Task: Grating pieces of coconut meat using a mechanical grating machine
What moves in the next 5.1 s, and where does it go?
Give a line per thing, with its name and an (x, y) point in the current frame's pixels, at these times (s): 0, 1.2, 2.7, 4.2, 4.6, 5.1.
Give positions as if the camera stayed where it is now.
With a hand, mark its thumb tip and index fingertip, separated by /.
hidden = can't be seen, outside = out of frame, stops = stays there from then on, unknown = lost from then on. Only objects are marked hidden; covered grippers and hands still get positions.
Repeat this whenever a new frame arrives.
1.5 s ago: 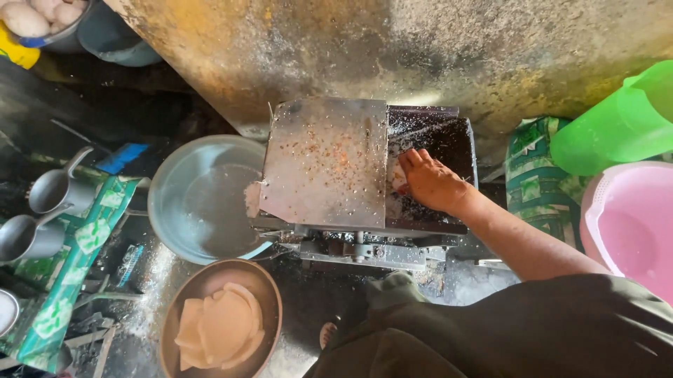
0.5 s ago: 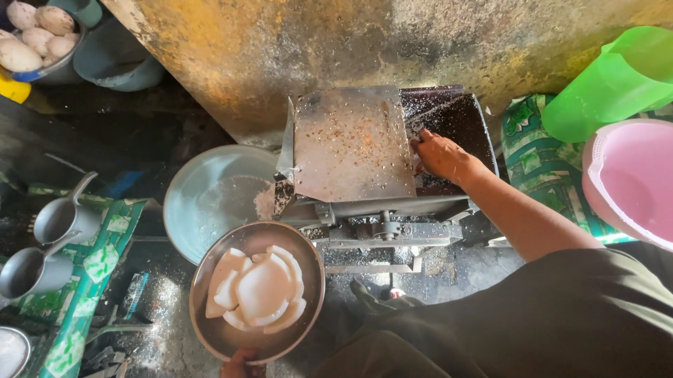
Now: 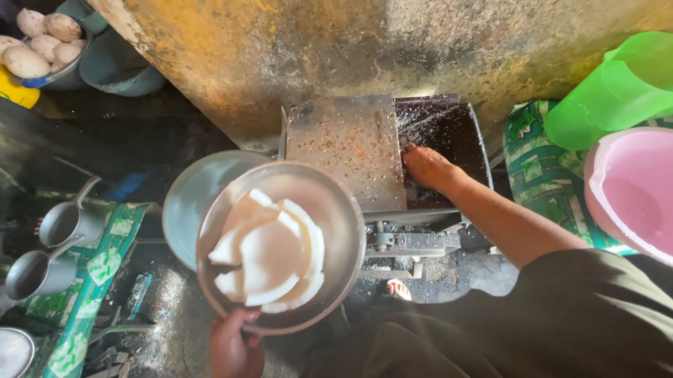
round metal plate: (281, 248) (332, 180) (349, 133) stops
small coconut meat chunk: (406, 160) (422, 179) stops
rounded coconut meat piece: (270, 257) (443, 113) (421, 162) (410, 173) hidden hidden
cupped coconut meat piece: (294, 268) (336, 184) (363, 132) stops
large split coconut meat piece: (258, 215) (311, 146) (352, 92) stops
curved coconut meat strip: (229, 244) (285, 173) (302, 130) stops
left hand: (250, 313)/(254, 317) (277, 208)/(256, 176) (297, 178)/(268, 143) (298, 173)/(273, 141) stops
right hand: (411, 164)/(408, 166) (447, 128)/(453, 102) (432, 173)/(413, 141) (406, 184)/(415, 156) (402, 179)/(409, 172) (405, 171)/(412, 167)

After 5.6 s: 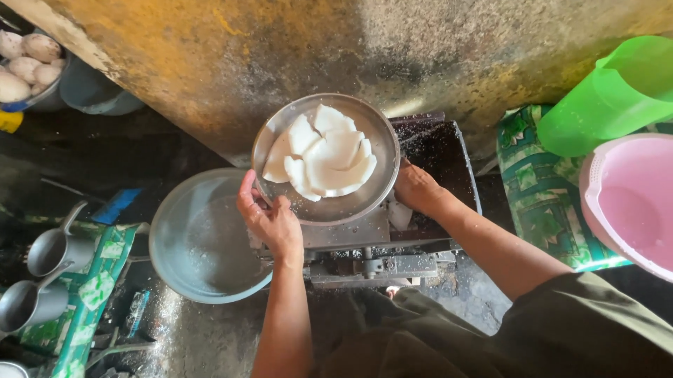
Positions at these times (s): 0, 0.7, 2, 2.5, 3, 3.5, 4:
round metal plate: (326, 159) (332, 155) hidden hidden (311, 157) (311, 157) (318, 161)
cupped coconut meat piece: (336, 164) (336, 164) hidden hidden hidden (411, 168) (402, 177)
left hand: (280, 203)/(251, 173) (286, 199)/(256, 169) outside outside outside (242, 206)/(196, 200) (276, 187)/(241, 155)

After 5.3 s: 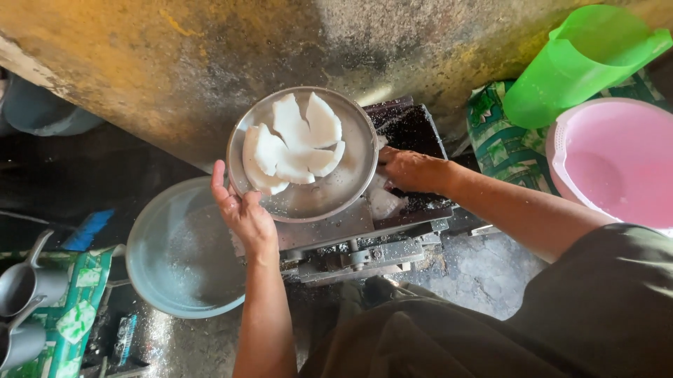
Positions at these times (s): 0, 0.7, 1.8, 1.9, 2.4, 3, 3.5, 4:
cupped coconut meat piece: (382, 173) (383, 155) (372, 178) (373, 179) hidden hidden hidden hidden
large split coconut meat piece: (301, 142) (301, 142) (301, 142) (301, 142) (301, 142) (378, 109) (387, 156) (381, 168)
left hand: (258, 195)/(219, 163) (258, 196)/(219, 165) (247, 198)/(208, 174) (247, 197)/(208, 171) (254, 194)/(216, 167) (247, 198)/(215, 176) (250, 197)/(213, 166) (253, 196)/(219, 163)
right hand: (377, 178)/(383, 171) (381, 176)/(389, 179) (377, 157)/(375, 147) (376, 160)/(373, 147) (378, 137)/(375, 133) (392, 96)/(391, 48) (382, 170)/(381, 128) (376, 179)/(374, 138)

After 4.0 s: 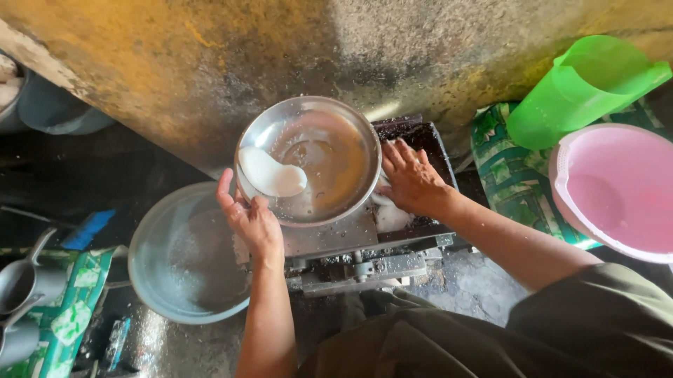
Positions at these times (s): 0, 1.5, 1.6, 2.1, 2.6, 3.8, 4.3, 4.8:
large split coconut meat piece: (386, 181) (387, 186) (384, 183) (391, 162) stops
right hand: (380, 191)/(380, 152) (376, 198)/(374, 158) (376, 203)/(376, 164) (400, 209)/(402, 211) (396, 223)/(382, 213) (392, 218)/(386, 215) (395, 212)/(382, 210) (390, 208)/(379, 209)

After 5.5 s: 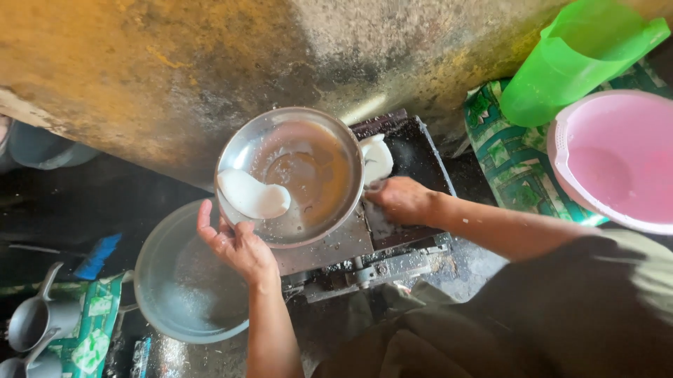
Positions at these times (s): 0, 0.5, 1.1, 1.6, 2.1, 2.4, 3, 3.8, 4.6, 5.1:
round metal plate: (289, 177) (291, 177) (290, 173) (289, 167) (286, 169) (288, 166) (283, 169) (298, 171) (238, 268) (229, 331)
large split coconut meat piece: (376, 159) (388, 167) (371, 173) (373, 174) (371, 198) (376, 199) (372, 179) (377, 186) stops
curved coconut meat strip: (253, 196) (253, 196) (253, 196) (253, 196) (253, 196) (253, 196) (253, 196) (263, 194) (379, 110) (373, 163)
left hand: (247, 223)/(207, 204) (245, 211)/(208, 201) (254, 211)/(234, 194) (248, 210)/(232, 197) (246, 212)/(234, 198) (249, 213)/(234, 197) (246, 209)/(230, 194) (254, 214)/(228, 186) (218, 340)/(199, 321) outside
right hand: (379, 206)/(373, 203) (389, 175)/(376, 162) (384, 189)/(375, 169) (390, 175)/(390, 171) (388, 200)/(386, 199) (386, 202)/(380, 195) (381, 205)/(385, 192) (348, 177)/(365, 127) (383, 123)/(369, 91) (415, 188)/(379, 169)

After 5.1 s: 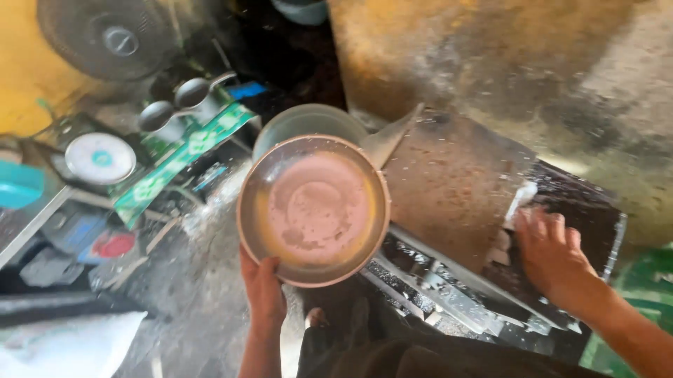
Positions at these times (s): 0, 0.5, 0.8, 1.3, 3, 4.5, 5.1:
round metal plate: (313, 210) (139, 217) (144, 94) outside hidden hidden hidden
curved coconut meat strip: (523, 203) hidden hidden hidden hidden (501, 192) (499, 200)
left hand: (275, 262)/(261, 231) (143, 254)/(123, 234) (146, 126)/(122, 112) (203, 16)/outside (153, 142)/(141, 128) (422, 158)/(404, 111) (424, 155)/(402, 109)
right hand: (536, 256)/(521, 212) (402, 215)/(396, 198) (298, 231)/(289, 224) (311, 180)/(308, 176) (306, 300)/(309, 292) (488, 229)/(504, 197) (514, 226)/(522, 206)

